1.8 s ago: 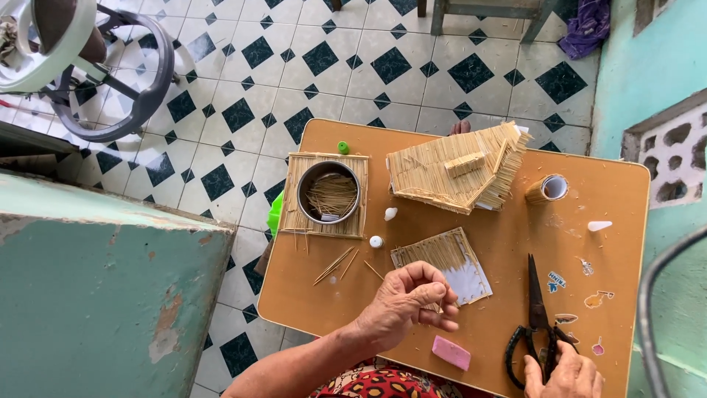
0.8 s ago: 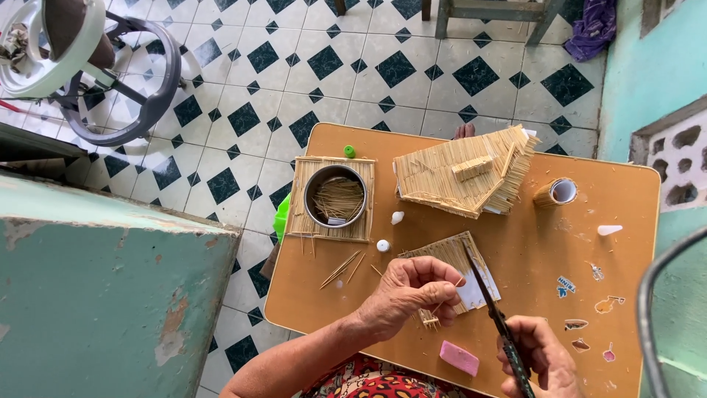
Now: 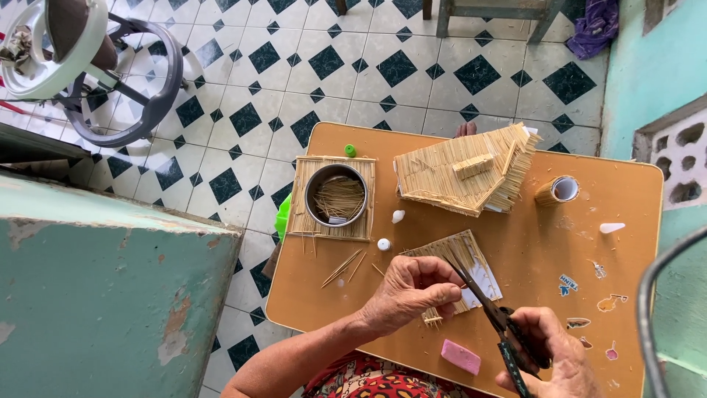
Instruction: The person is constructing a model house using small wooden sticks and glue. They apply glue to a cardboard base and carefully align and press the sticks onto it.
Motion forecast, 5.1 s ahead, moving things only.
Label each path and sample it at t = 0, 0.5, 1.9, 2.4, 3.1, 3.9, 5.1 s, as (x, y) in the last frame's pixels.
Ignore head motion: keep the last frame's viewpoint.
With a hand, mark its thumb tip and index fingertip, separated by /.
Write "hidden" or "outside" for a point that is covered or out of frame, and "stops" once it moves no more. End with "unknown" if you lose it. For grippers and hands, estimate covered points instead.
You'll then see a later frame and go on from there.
black scissors: (497, 320) (496, 316) (507, 324) (535, 334) (552, 313) stops
thin wooden stick: (463, 286) (464, 288) (480, 290) (516, 305) (487, 305) (493, 337) (516, 324)
left hand: (460, 291)/(460, 290) (461, 290)/(459, 291) (478, 291)/(479, 290) (512, 302)/(516, 303) (482, 304)/(488, 284) (491, 328)/(499, 323) (390, 254)/(379, 236)
right hand: (494, 380)/(512, 323) (492, 378)/(512, 322) (494, 362)/(516, 334) (516, 355)/(534, 352) (542, 332)/(577, 332) (494, 333)/(499, 333) (528, 338)/(527, 340)

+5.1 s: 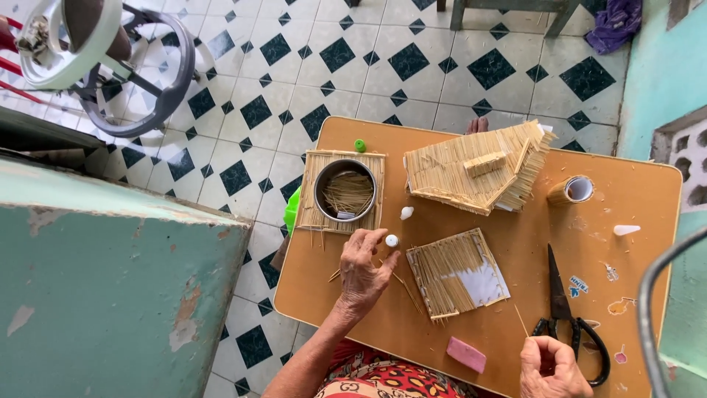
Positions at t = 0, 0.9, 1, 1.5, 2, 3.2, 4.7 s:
green and white glue stick: (391, 241) (436, 284) (449, 291) (491, 301) (479, 283) (460, 278) hidden
left hand: (397, 249)/(386, 231) (436, 289)/(432, 280) (447, 297)/(442, 288) (459, 302)/(462, 293) (450, 336)/(448, 313) (433, 325)/(437, 303) (432, 323)/(440, 298)
right hand: (534, 336)/(533, 338) (518, 343)/(521, 334) (498, 341)/(508, 313) (496, 315)/(507, 302) (483, 292)/(481, 269) (462, 283)/(458, 270) (482, 292)/(462, 278)

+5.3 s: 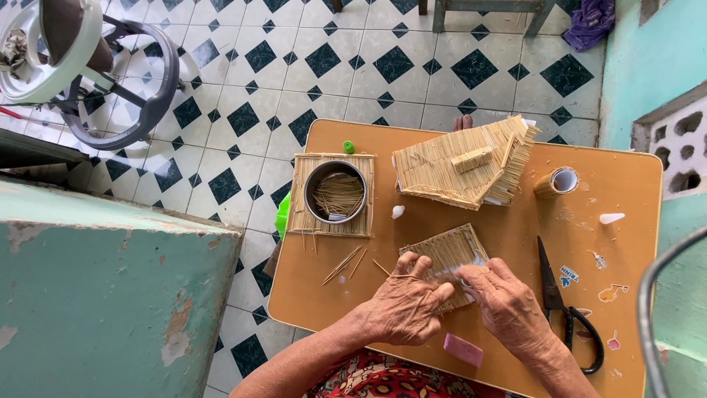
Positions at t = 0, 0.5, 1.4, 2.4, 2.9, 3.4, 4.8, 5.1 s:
green and white glue stick: hidden hidden hidden hidden (487, 271) (585, 280) (521, 226) (521, 226)
right hand: (474, 283)/(459, 272) (464, 281)/(457, 270) (463, 280)/(457, 269) (476, 286)/(463, 276) (493, 281)/(500, 264) (568, 295)/(560, 271) (505, 313)/(516, 312) (517, 310)/(518, 321)

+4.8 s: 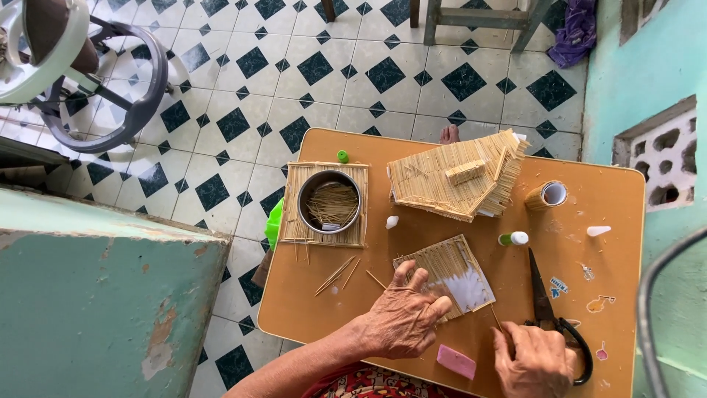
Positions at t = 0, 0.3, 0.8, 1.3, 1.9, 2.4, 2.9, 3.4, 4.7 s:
thin wooden stick: (496, 318) (494, 317) (470, 323) (470, 317) (469, 332) (472, 328) (471, 319) (461, 308) (459, 307)
left hand: (427, 330)/(432, 311) (429, 327)/(435, 308) (429, 314)/(440, 304) (427, 305)/(441, 301) (472, 333)/(466, 335) (468, 314)/(463, 320) (441, 333)/(439, 305) (447, 361)/(431, 305) (454, 363)/(444, 297)
right hand: (497, 324)/(508, 323) (508, 321)/(510, 332) (475, 336)/(482, 332) (475, 321)/(486, 324) (476, 343)/(496, 342) (484, 341)/(476, 347) (482, 324)/(483, 330) (470, 317)/(478, 321) (469, 319)/(475, 315)

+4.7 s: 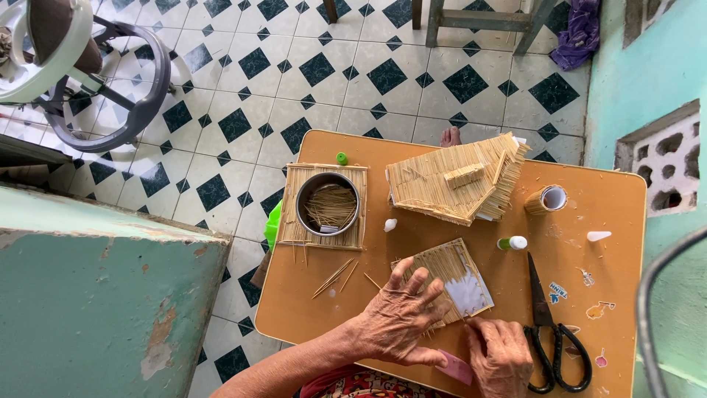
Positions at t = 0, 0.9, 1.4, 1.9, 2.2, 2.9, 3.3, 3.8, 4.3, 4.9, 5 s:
right hand: (466, 323)/(472, 319) (466, 321)/(478, 319) (466, 320)/(477, 322) (468, 320)/(476, 319) (467, 321)/(477, 320) (467, 320)/(480, 324) (467, 322)/(477, 321) (468, 321)/(478, 322) (468, 323)/(477, 321) (460, 327)/(460, 306) (451, 331)/(459, 306)

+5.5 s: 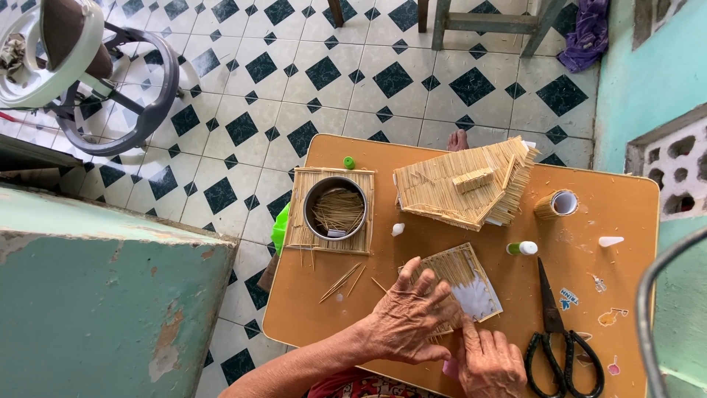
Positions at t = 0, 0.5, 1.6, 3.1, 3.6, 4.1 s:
left hand: (452, 359)/(451, 302) (451, 356)/(447, 300) (457, 358)/(457, 305) (421, 337)/(418, 298) (363, 283)/(367, 273) (359, 277)/(360, 277)
right hand: (449, 341)/(469, 313) (453, 346)/(467, 310) (449, 352)/(473, 313) (533, 331)/(528, 311) (534, 301)/(535, 291) (527, 333)/(525, 318)

